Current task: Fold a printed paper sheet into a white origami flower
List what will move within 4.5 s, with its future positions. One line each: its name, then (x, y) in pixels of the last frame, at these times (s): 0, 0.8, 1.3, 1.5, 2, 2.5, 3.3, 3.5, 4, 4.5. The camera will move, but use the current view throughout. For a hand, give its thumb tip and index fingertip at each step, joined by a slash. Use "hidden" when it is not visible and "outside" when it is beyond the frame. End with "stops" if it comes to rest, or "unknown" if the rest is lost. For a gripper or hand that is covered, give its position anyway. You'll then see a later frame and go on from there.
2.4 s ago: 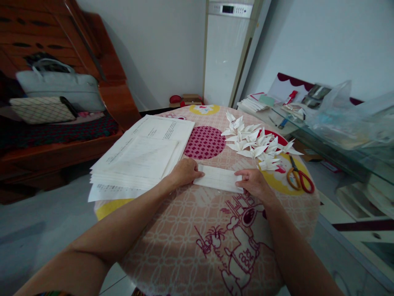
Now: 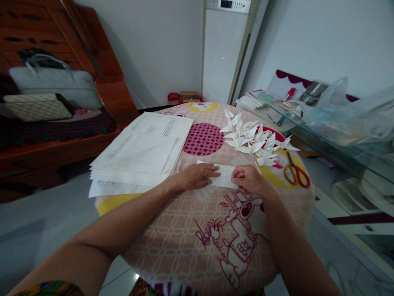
small white printed origami paper sheet: (222, 176) (217, 174) (216, 175) (217, 174) (217, 175) (217, 177) (218, 167) (217, 161) (220, 162) (220, 171)
left hand: (210, 182)/(220, 175) (204, 181)/(215, 170) (191, 175)/(208, 164) (197, 161)/(205, 154) (204, 173)/(209, 160) (203, 173)/(208, 160) (203, 155)/(199, 153) (201, 153)/(199, 151) (204, 175)/(215, 173) (199, 189)/(216, 183)
right hand: (235, 182)/(234, 183) (220, 184)/(220, 184) (221, 183)/(222, 183) (241, 164)/(239, 163) (234, 171)/(230, 164) (233, 173)/(234, 171) (234, 167)/(238, 166) (239, 163)/(241, 163) (237, 169)/(235, 170) (234, 193)/(227, 177)

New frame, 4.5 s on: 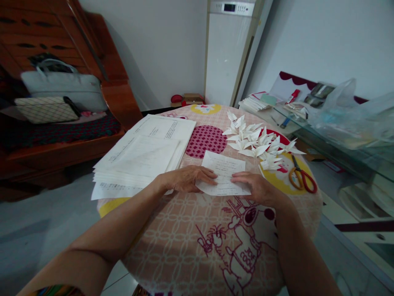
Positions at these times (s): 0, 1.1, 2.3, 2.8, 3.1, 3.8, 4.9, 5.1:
small white printed origami paper sheet: (223, 174) (223, 176) (223, 177) (223, 176) (227, 164) (227, 166) (220, 176) (220, 176)
left hand: (202, 193)/(219, 187) (198, 185)/(209, 186) (201, 186)/(208, 187) (203, 185)/(209, 185) (206, 158)/(205, 162) (211, 166)/(212, 151) (210, 171)/(210, 164) (210, 172)/(211, 166)
right hand: (238, 197)/(230, 181) (242, 197)/(234, 194) (242, 195)/(234, 193) (240, 194)/(234, 189) (245, 170)/(240, 162) (243, 167)/(244, 157) (235, 176)/(235, 169) (235, 176)/(234, 171)

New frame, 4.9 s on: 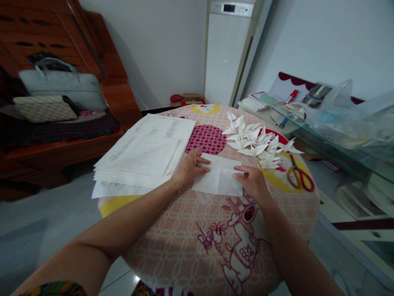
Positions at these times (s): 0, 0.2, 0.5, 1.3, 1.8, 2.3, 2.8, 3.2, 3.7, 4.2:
small white printed origami paper sheet: (220, 174) (219, 175) (220, 175) (220, 173) (221, 173) (221, 174) (220, 180) (218, 181) stops
left hand: (210, 170)/(210, 163) (209, 171)/(210, 165) (210, 171)/(212, 165) (210, 162)/(213, 162) (214, 167)/(217, 166) (215, 169)/(219, 168) (221, 172)/(222, 171) (221, 174)/(222, 175) (221, 176)/(222, 177) (221, 177)/(220, 178)
right hand: (235, 175)/(234, 168) (235, 175)/(233, 170) (235, 173)/(230, 171) (234, 170)/(231, 170) (233, 172)/(228, 172) (229, 174)/(225, 168) (229, 175)/(223, 169) (229, 176)/(222, 173) (230, 177)/(225, 179) (228, 180)/(224, 179)

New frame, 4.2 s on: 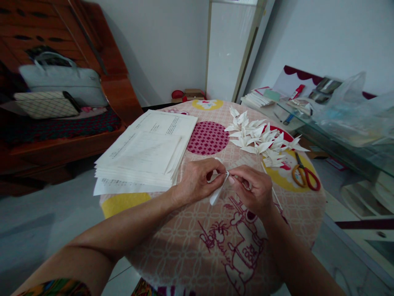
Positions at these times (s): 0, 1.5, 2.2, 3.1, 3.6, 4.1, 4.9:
small white printed origami paper sheet: (221, 183) (224, 190) (224, 195) (220, 186) (220, 188) (220, 187) (218, 183)
left hand: (224, 175)/(223, 176) (225, 178)/(224, 179) (223, 175)/(223, 178) (215, 172)/(221, 168) (212, 186)/(222, 186) (212, 194)/(220, 195) (218, 221)/(234, 201)
right hand: (232, 178)/(227, 177) (232, 180)/(230, 182) (231, 180)/(230, 182) (225, 178)/(223, 176) (227, 180)/(225, 179) (227, 185)/(223, 187) (220, 176)/(214, 173)

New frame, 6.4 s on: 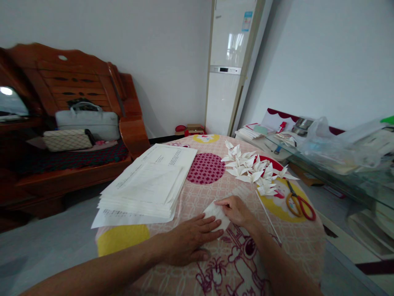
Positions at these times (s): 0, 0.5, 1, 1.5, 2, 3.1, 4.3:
small white printed origami paper sheet: (217, 215) (217, 220) (216, 220) (215, 216) (212, 215) (214, 207) (219, 210)
left hand: (211, 262)/(227, 234) (213, 206)/(214, 202) (216, 208)/(214, 202) (218, 198)/(214, 201) (214, 195)/(210, 198) (208, 196)/(210, 199) (218, 228)/(220, 221)
right hand: (223, 207)/(213, 204) (221, 208)/(217, 199) (219, 209)/(215, 203) (222, 206)/(229, 212) (221, 204)/(225, 211) (224, 213)/(230, 219) (232, 217)/(222, 222)

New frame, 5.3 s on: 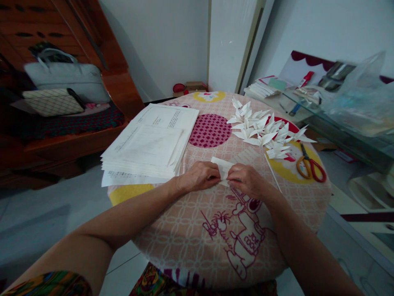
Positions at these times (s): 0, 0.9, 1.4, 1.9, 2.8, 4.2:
left hand: (220, 180)/(219, 183) (214, 178)/(214, 180) (214, 177)/(213, 179) (211, 176)/(210, 177) (207, 173)/(205, 175) (201, 174)/(205, 175)
right hand: (230, 182)/(228, 186) (228, 179)/(227, 181) (229, 173)/(228, 178) (228, 171)/(227, 175) stops

